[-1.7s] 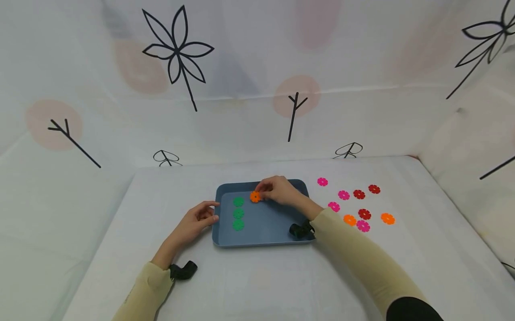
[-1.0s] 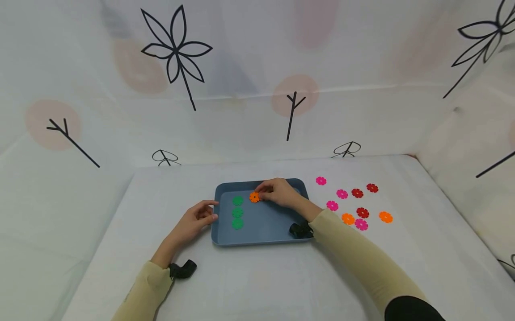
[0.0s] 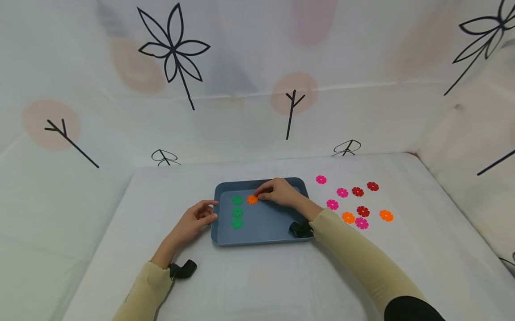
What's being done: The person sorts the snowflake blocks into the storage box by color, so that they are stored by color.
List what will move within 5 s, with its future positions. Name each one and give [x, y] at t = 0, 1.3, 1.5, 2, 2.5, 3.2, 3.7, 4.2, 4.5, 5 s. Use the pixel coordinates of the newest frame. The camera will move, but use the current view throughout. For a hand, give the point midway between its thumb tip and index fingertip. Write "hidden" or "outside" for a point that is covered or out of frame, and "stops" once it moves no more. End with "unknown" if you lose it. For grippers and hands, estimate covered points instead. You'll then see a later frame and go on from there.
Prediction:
orange snowflake block: [348, 218] [348, 218] [348, 218] [348, 218] [348, 217] [348, 214] [347, 209] [347, 207] [344, 204] [323, 200]
right hand: [263, 197] [316, 182] [327, 188] [351, 203] [351, 216] [351, 214] [353, 210] [355, 204] [351, 200] [331, 195]

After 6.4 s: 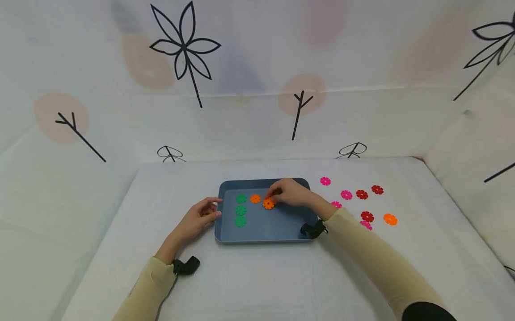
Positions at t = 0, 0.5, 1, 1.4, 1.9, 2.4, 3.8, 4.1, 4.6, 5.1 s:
orange snowflake block: [269, 204] [260, 208] stops
right hand: [275, 200] [267, 203] [267, 204] [268, 207] [268, 208] [268, 210] [297, 191] [329, 192] [382, 205] [402, 212]

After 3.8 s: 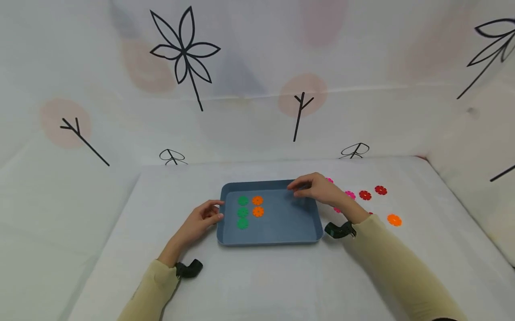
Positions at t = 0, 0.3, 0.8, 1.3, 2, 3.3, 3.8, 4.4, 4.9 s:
orange snowflake block: [394, 220] [394, 220] [394, 220] [394, 220] [394, 219] [396, 216] [379, 206] [340, 196] [309, 195]
right hand: [299, 192] [331, 193] [385, 206] [406, 213] [404, 218] [404, 212] [390, 203] [351, 194] [319, 192]

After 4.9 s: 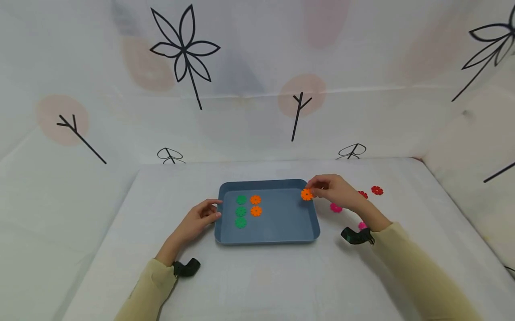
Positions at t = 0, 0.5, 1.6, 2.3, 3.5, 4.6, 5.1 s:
orange snowflake block: [307, 194] [280, 200] [258, 217] [256, 221] stops
right hand: [317, 191] [288, 197] [267, 213] [268, 215] [278, 200] [362, 189] [371, 195]

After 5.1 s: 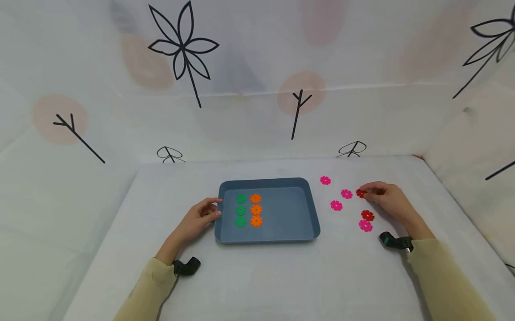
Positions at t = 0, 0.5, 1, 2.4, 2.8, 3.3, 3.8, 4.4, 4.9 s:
red snowflake block: [361, 193] [361, 193] [361, 193] [363, 193] [364, 194] [365, 188] [345, 182] [311, 185] [286, 186]
right hand: [371, 193] [370, 193] [370, 194] [370, 193] [372, 191] [376, 183] [358, 178] [322, 183] [296, 185]

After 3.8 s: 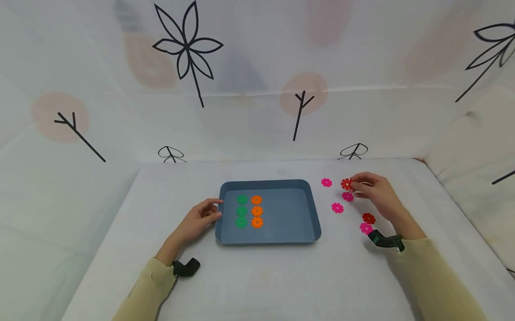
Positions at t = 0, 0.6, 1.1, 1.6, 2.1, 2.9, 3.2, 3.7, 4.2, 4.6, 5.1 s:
red snowflake block: [347, 184] [312, 187] [288, 187] [275, 189] [275, 195] [273, 198] stops
right hand: [360, 181] [323, 185] [297, 186] [285, 188] [285, 194] [283, 196] [283, 196] [282, 197] [284, 188] [303, 180] [349, 187]

